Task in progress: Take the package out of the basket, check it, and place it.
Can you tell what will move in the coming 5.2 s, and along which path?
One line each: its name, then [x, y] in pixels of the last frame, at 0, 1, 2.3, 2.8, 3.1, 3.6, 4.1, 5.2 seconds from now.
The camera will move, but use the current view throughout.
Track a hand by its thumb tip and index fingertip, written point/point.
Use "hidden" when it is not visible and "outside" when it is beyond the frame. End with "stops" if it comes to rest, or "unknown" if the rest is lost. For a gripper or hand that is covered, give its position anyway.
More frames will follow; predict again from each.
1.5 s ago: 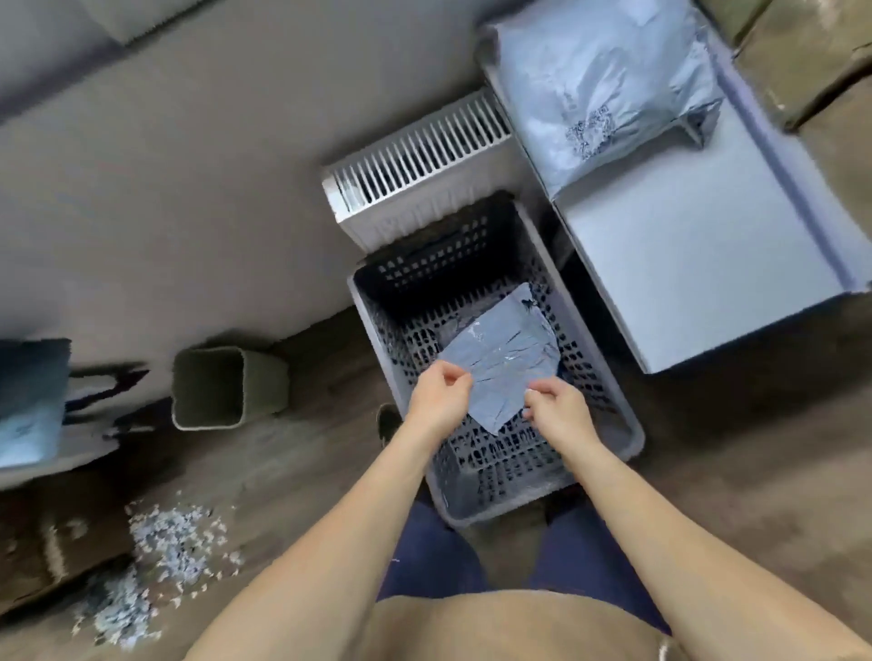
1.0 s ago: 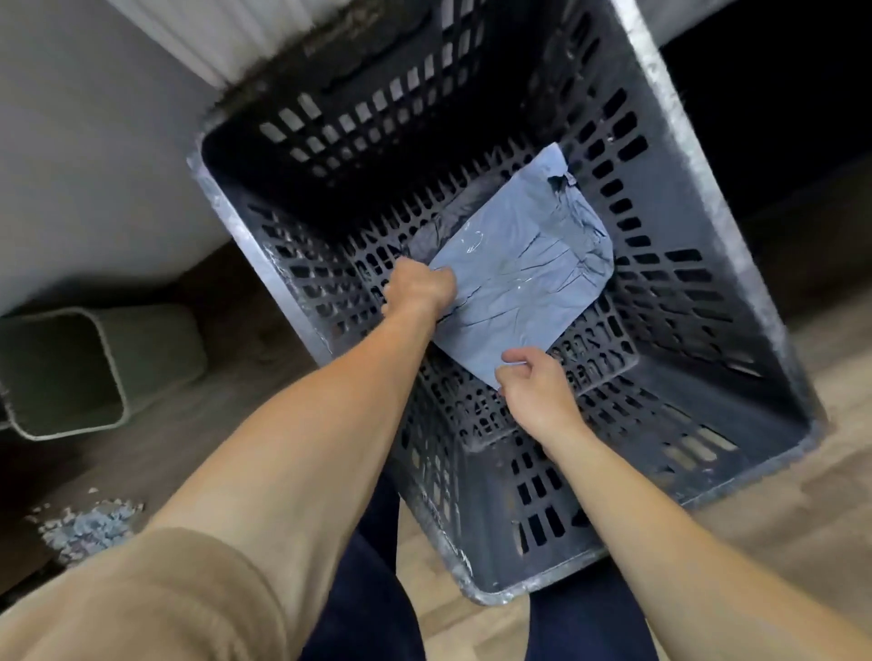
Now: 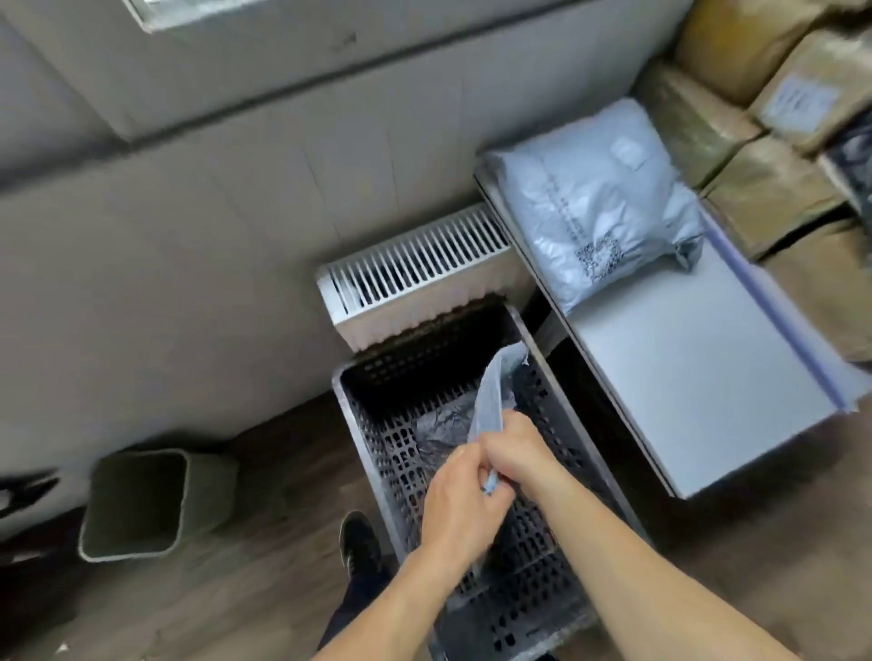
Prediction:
grey plastic mailer bag: [496, 398] [583, 345] hidden hidden hidden hidden hidden hidden
right hand: [476, 438]/[476, 438] [775, 379]/[759, 329] unknown

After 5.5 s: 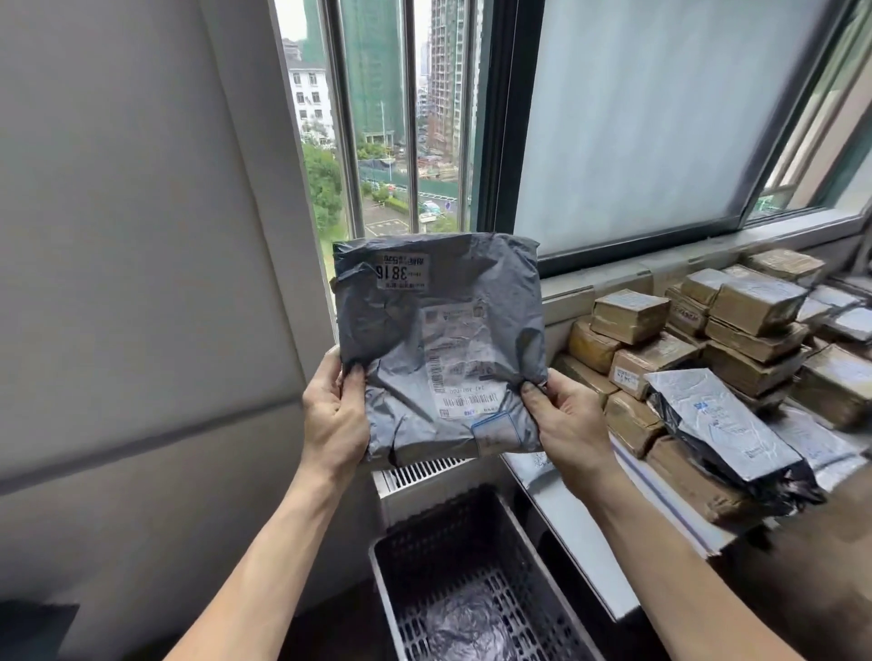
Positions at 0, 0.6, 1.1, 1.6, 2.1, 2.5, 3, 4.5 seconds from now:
grey plastic mailer bag: [439, 348] [616, 380] [733, 377] [712, 382] [714, 423] [717, 423] [720, 421] hidden
left hand: [361, 365]/[373, 342] [628, 482]/[626, 455] [766, 483]/[746, 452] [757, 412]/[720, 405] [690, 416]/[666, 405] [686, 429]/[658, 407] [688, 427]/[658, 404] [485, 609]/[462, 606]
right hand: [522, 387]/[506, 378] [733, 438]/[720, 433] [859, 450]/[842, 455] [810, 433]/[808, 422] [801, 453]/[790, 436] [790, 456]/[778, 445] [789, 444]/[762, 415] [524, 621]/[510, 607]

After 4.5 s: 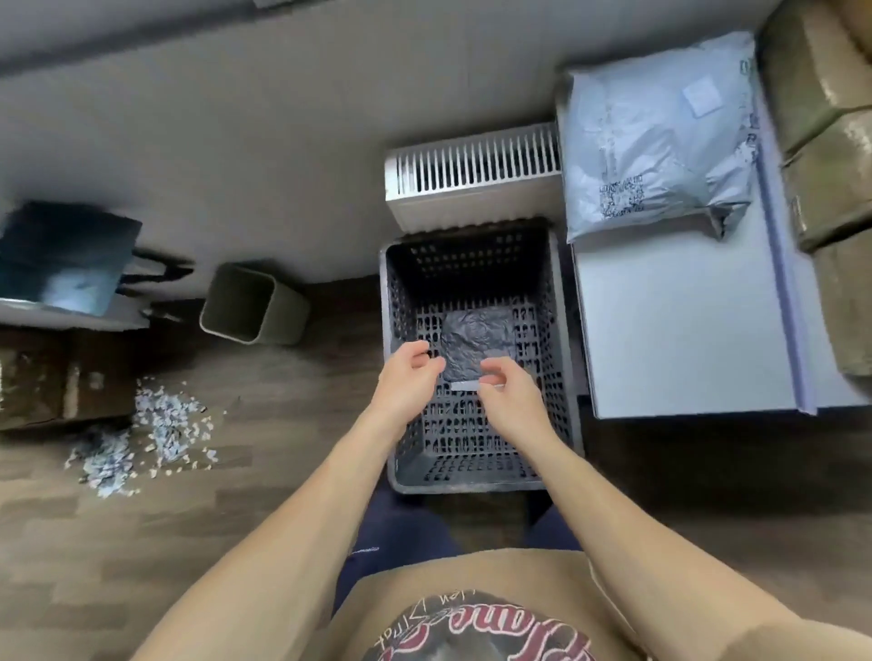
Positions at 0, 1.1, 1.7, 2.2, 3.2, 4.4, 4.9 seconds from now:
black plastic mailer bag: [478, 338] [478, 337] [475, 336] [456, 300] [466, 240] [403, 3] [406, 229]
left hand: [442, 356]/[428, 341] [461, 365]/[461, 367] [471, 352]/[461, 355] [448, 298]/[460, 296] [112, 140]/[252, 90] outside [156, 150]/[306, 166]
right hand: [486, 379]/[482, 360] [495, 365]/[527, 354] [492, 364]/[497, 363] [427, 351]/[434, 339] [678, 242]/[665, 247] [668, 102]/[656, 54] [578, 326]/[546, 310]

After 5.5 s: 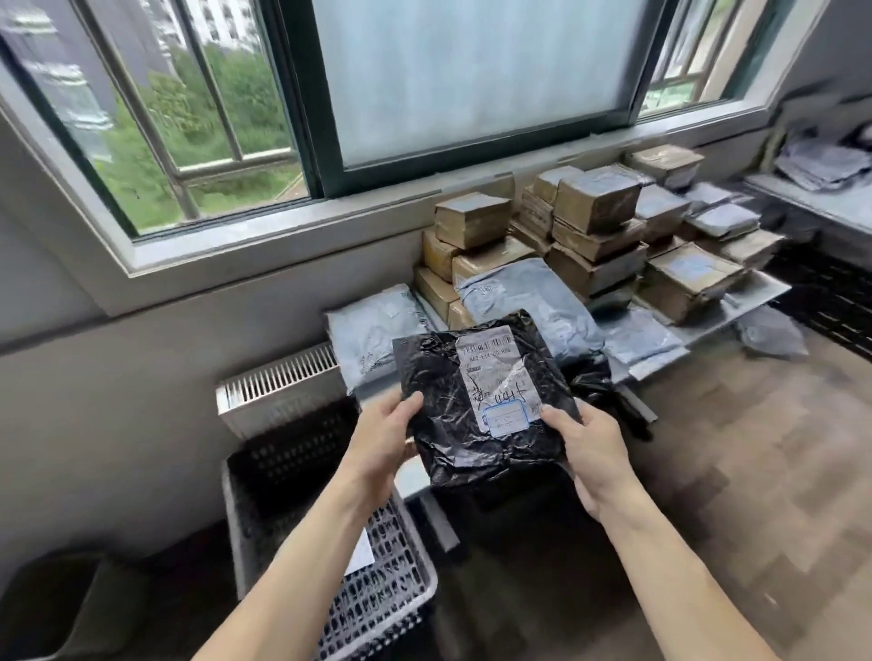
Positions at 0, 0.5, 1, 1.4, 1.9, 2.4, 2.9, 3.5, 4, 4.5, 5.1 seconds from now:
black plastic mailer bag: [484, 398] [561, 360] [531, 297] [523, 301] [522, 290] stops
left hand: [422, 394]/[437, 400] [508, 353]/[520, 360] [485, 301]/[476, 297] [490, 300]/[490, 299] [516, 380]/[517, 375] [439, 542]/[440, 533] outside [263, 538]/[270, 530] [281, 518]/[284, 520] [320, 533]/[323, 529] [322, 540]/[322, 523]
right hand: [539, 410]/[530, 400] [614, 360]/[612, 374] [574, 283]/[580, 302] [563, 300]/[575, 306] [586, 347]/[581, 344] [489, 524]/[482, 530] outside [298, 529]/[285, 527] [313, 536]/[312, 536] [327, 564]/[331, 565] [329, 555]/[350, 564]

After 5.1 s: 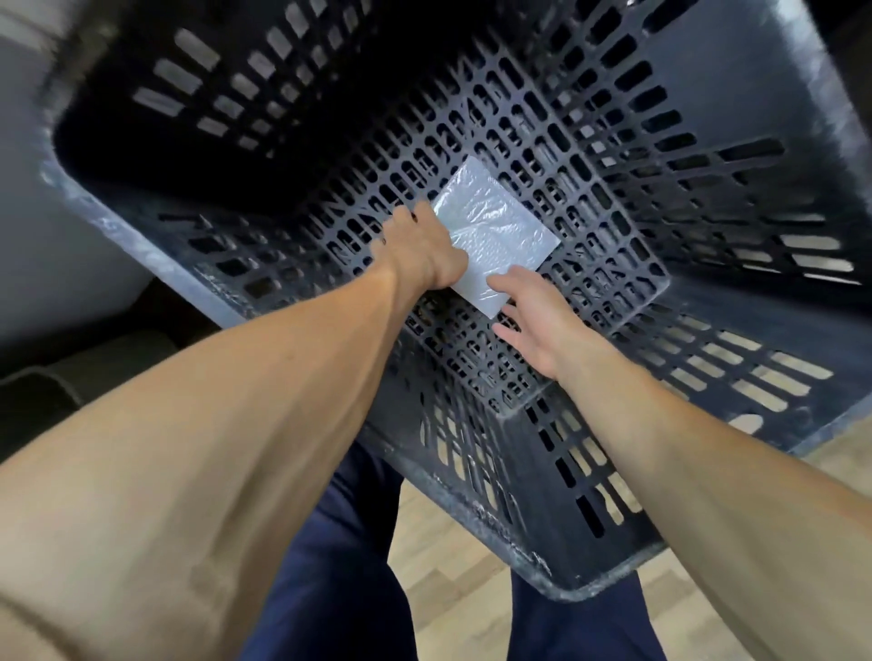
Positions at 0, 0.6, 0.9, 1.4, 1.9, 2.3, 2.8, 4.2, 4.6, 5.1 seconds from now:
small white padded envelope: [488, 234] [498, 295] [739, 363] hidden hidden hidden hidden hidden hidden hidden
left hand: [449, 251]/[420, 215] [451, 280]/[440, 312] [530, 347]/[545, 496] unknown
right hand: [484, 278]/[506, 268] [546, 350]/[556, 332] [824, 424]/[767, 430] unknown

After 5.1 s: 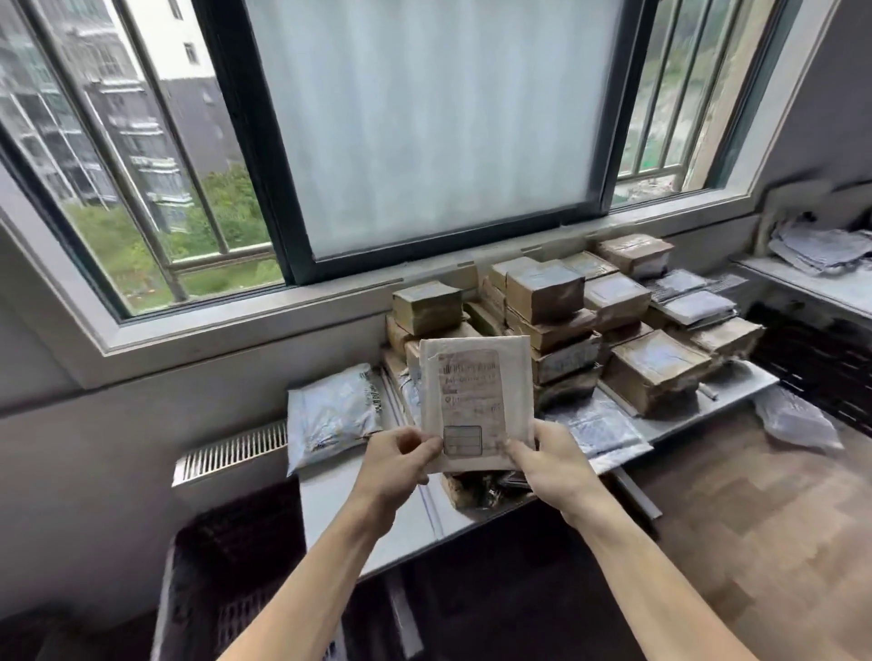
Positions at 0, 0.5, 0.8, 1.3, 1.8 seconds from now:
small white padded envelope: [476, 403] [477, 366] [466, 359] [463, 370] [462, 372]
left hand: [437, 442]/[437, 455] [450, 402]/[446, 415] [445, 390]/[443, 399] [447, 395]/[435, 396] [441, 390]/[435, 397]
right hand: [501, 438]/[493, 439] [503, 387]/[504, 395] [495, 379]/[513, 379] [491, 381]/[508, 380] [503, 384]/[502, 385]

